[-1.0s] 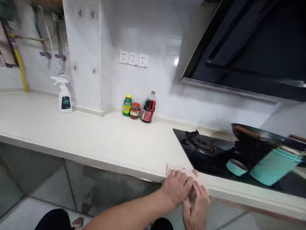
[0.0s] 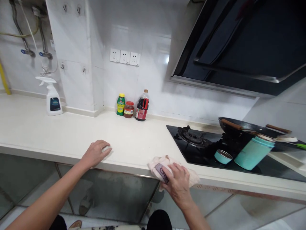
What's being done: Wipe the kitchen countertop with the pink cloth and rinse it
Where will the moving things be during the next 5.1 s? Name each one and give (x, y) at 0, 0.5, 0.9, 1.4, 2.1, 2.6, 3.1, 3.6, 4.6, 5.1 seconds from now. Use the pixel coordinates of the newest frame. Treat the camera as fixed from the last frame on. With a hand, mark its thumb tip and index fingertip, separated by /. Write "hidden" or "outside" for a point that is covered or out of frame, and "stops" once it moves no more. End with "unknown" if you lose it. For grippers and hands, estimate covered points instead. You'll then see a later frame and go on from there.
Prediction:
pink cloth: (170, 171) (224, 180) (176, 171) (120, 165) (177, 175) (178, 159) (170, 146) (119, 147) (122, 149) (158, 152)
left hand: (110, 148)/(110, 147) (112, 148)/(111, 147) (113, 151)/(112, 149) (108, 145)/(109, 146) (108, 148)/(109, 148) (107, 148)/(108, 148) (109, 149)/(110, 149) (110, 147)/(109, 146) (109, 145)/(108, 145) (100, 148)/(100, 146)
right hand: (163, 181)/(163, 169) (220, 186)/(221, 175) (173, 181)/(169, 169) (111, 173)/(112, 160) (173, 171)/(173, 167) (180, 143)/(181, 142) (170, 151)/(170, 144) (122, 156)/(116, 151) (126, 160)/(124, 151) (159, 155)/(160, 149)

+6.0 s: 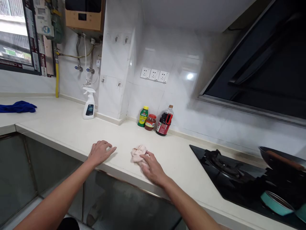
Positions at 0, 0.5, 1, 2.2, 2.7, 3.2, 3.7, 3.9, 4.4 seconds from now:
pink cloth: (140, 155) (183, 161) (159, 172) (159, 137) (117, 143) (161, 145) (121, 149) (111, 162) (164, 186)
left hand: (115, 148)/(112, 150) (116, 150)/(113, 149) (115, 150)/(112, 149) (117, 150)/(116, 147) (113, 147)/(112, 143) (114, 146)/(113, 144) (113, 145)/(112, 144) (109, 142)/(110, 143) (111, 143)/(110, 147)
right hand: (145, 166)/(141, 157) (184, 165)/(184, 159) (166, 184)/(161, 173) (157, 140)/(158, 136) (123, 153)/(120, 143) (163, 149)/(162, 144) (126, 160)/(122, 151) (116, 175)/(110, 162) (174, 206)/(170, 187)

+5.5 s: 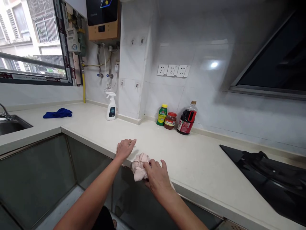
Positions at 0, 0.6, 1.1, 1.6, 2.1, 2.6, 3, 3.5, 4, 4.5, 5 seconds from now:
pink cloth: (142, 167) (150, 176) (151, 179) (148, 175) (145, 176) (131, 165) (150, 171) (266, 223) (275, 228) (177, 186) (139, 167)
left hand: (135, 140)/(134, 144) (135, 140)/(134, 145) (135, 141)/(134, 145) (136, 142)/(135, 146) (136, 142)/(135, 145) (134, 138)/(136, 143) (134, 139)/(134, 144) (135, 139)/(134, 143) (138, 139)/(137, 144) (137, 140)/(137, 145) (152, 177)/(149, 157)
right hand: (147, 181)/(144, 168) (159, 159)/(158, 159) (164, 168)/(160, 162) (152, 173)/(155, 166) (148, 182)/(141, 164) (130, 163)/(129, 154) (150, 172)/(145, 165) outside/(262, 220) outside/(269, 219) (174, 184)/(168, 175) (136, 167)/(131, 157)

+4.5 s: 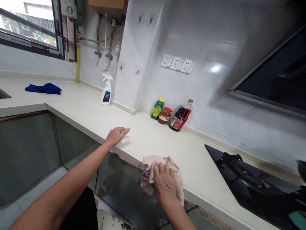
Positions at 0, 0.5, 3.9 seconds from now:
pink cloth: (160, 176) (126, 155) (100, 136)
left hand: (129, 129)/(128, 134) (138, 165)/(138, 147) (105, 149)/(110, 138)
right hand: (157, 174)/(154, 165) (123, 155)/(119, 145) (169, 171)/(166, 165)

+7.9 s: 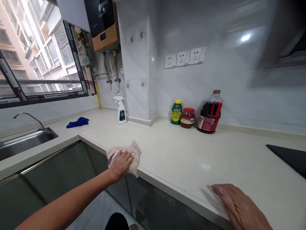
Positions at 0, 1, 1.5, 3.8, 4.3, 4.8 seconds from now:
pink cloth: (124, 157) (226, 209) (219, 204) outside outside outside
left hand: (130, 167)/(134, 160) outside/(262, 222) outside/(242, 215) (155, 159)/(154, 160) (160, 168)/(160, 166) outside

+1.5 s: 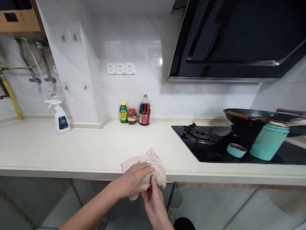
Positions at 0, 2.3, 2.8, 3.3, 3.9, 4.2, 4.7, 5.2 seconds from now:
pink cloth: (144, 170) (166, 178) (159, 199) (143, 202) (147, 163) (148, 165) (139, 161) (129, 166)
left hand: (147, 186)/(153, 169) (102, 159)/(103, 161) (107, 164)/(107, 163) (133, 204)/(135, 198) (128, 168)/(134, 163) (110, 158)/(114, 157) (108, 157)/(109, 158) (103, 154)/(103, 155)
right hand: (154, 176)/(149, 170) (186, 169)/(196, 176) (171, 182)/(172, 184) (148, 184)/(153, 176) (161, 177)/(156, 171) (170, 171)/(169, 171) (132, 168)/(136, 157) (129, 177)/(129, 165)

